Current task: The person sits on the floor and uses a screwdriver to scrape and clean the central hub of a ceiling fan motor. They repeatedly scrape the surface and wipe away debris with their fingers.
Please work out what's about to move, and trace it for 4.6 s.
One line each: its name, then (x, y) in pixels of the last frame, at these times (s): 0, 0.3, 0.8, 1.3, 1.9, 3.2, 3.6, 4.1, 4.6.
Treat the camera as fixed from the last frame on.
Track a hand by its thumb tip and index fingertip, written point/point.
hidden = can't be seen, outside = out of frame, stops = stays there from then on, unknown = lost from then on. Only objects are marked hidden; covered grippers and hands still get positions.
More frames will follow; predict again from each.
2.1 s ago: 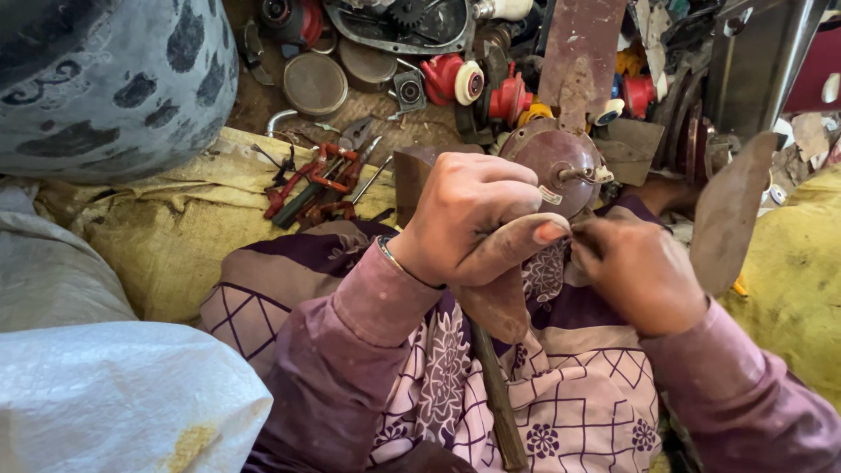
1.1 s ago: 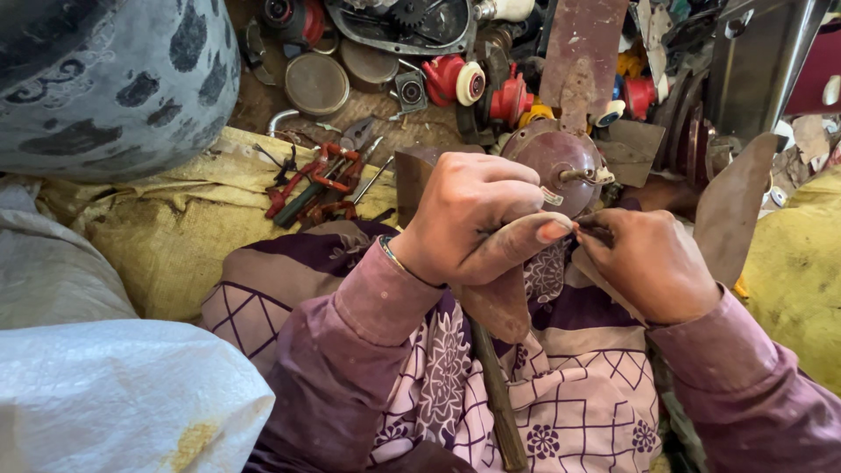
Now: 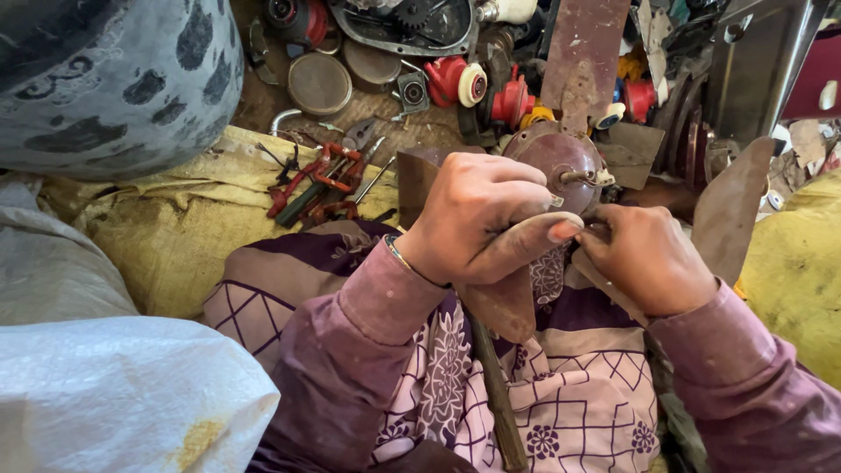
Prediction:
red-handled screwdriver: (587, 225) (584, 223) (578, 219) (573, 216) (568, 204) (572, 195) (568, 199) (578, 205) (580, 190)
left hand: (570, 237)/(546, 218) (564, 228)/(535, 221) (561, 227)/(511, 228) (561, 223)/(528, 229) (567, 242)/(529, 231) (566, 225)/(525, 227) (562, 220)/(498, 222) (570, 221)/(509, 228) (569, 236)/(513, 227)
right hand: (581, 229)/(591, 221) (570, 231)/(584, 237) (573, 225)/(578, 221) (567, 217)/(557, 201) (569, 215)/(564, 204) (593, 207)/(589, 206) (578, 207)/(593, 211) (588, 208)/(589, 184) (658, 158)/(632, 184)

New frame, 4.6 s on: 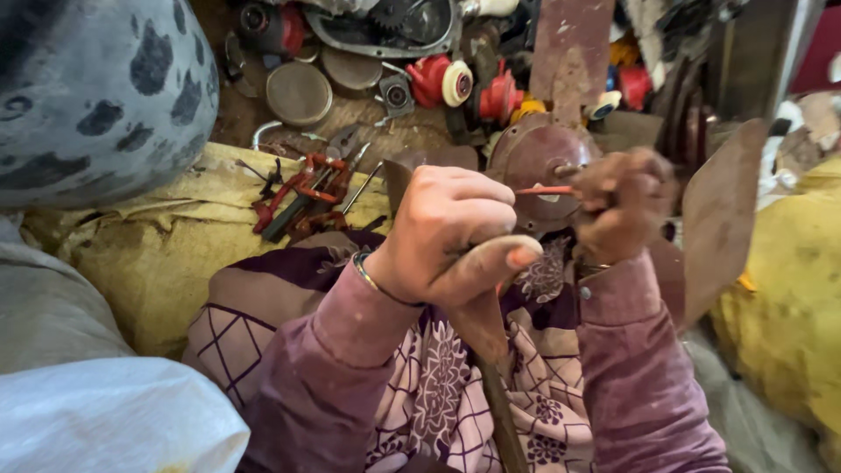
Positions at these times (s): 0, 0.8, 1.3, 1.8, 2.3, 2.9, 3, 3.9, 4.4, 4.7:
red-handled screwdriver: (565, 191) (561, 191) (557, 191) (548, 188) (550, 189) (545, 186) (540, 185) (534, 186) (537, 190) (582, 214)
left hand: (535, 258)/(481, 246) (523, 292)/(559, 271) (529, 292)/(563, 271) (539, 299)/(492, 249) (530, 289)/(483, 245) (540, 283)/(563, 253) (534, 282)/(566, 254) (540, 277)/(479, 231) (531, 279)/(555, 255) (532, 262)/(459, 233)
right hand: (645, 153)/(620, 182) (645, 195)/(615, 209) (641, 195)/(610, 208) (617, 193)/(598, 201) (623, 196)/(602, 202) (631, 201)/(589, 205) (627, 190)/(586, 206) (566, 199)/(582, 214) (584, 196)/(577, 220) (563, 219)/(567, 209)

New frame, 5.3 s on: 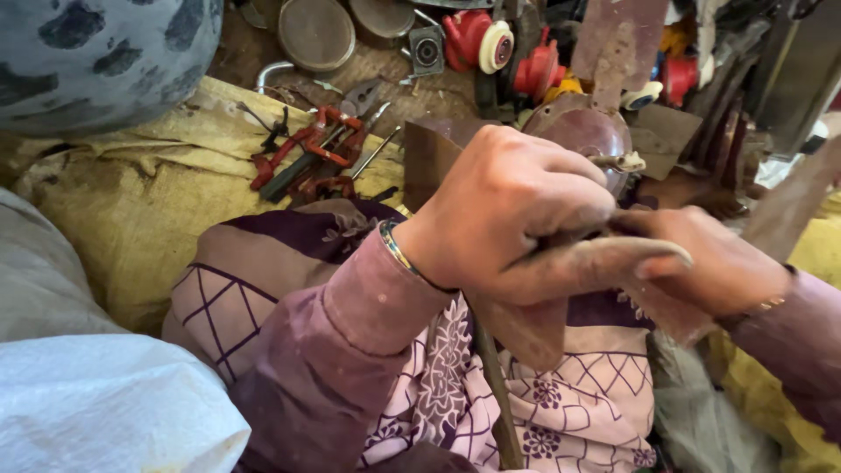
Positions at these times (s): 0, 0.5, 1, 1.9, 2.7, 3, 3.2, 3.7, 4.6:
red-handled screwdriver: (618, 218) (617, 206) (578, 188) (638, 189) (567, 170) (618, 184) (611, 198) (591, 182) hidden
left hand: (630, 260)/(549, 232) (621, 273)/(505, 237) (608, 270)/(511, 235) (622, 281)/(517, 243) (602, 327)/(530, 231) (617, 326)/(526, 244) (640, 327)/(542, 245) (628, 305)/(526, 238) (640, 277)/(550, 240)
right hand: (614, 268)/(605, 220) (611, 239)/(628, 228) (603, 215)/(598, 198) (675, 170)/(673, 162) (577, 206)/(587, 220) (709, 187)/(662, 208) (686, 219)/(660, 241) (646, 194)/(616, 205) (712, 181)/(660, 214)

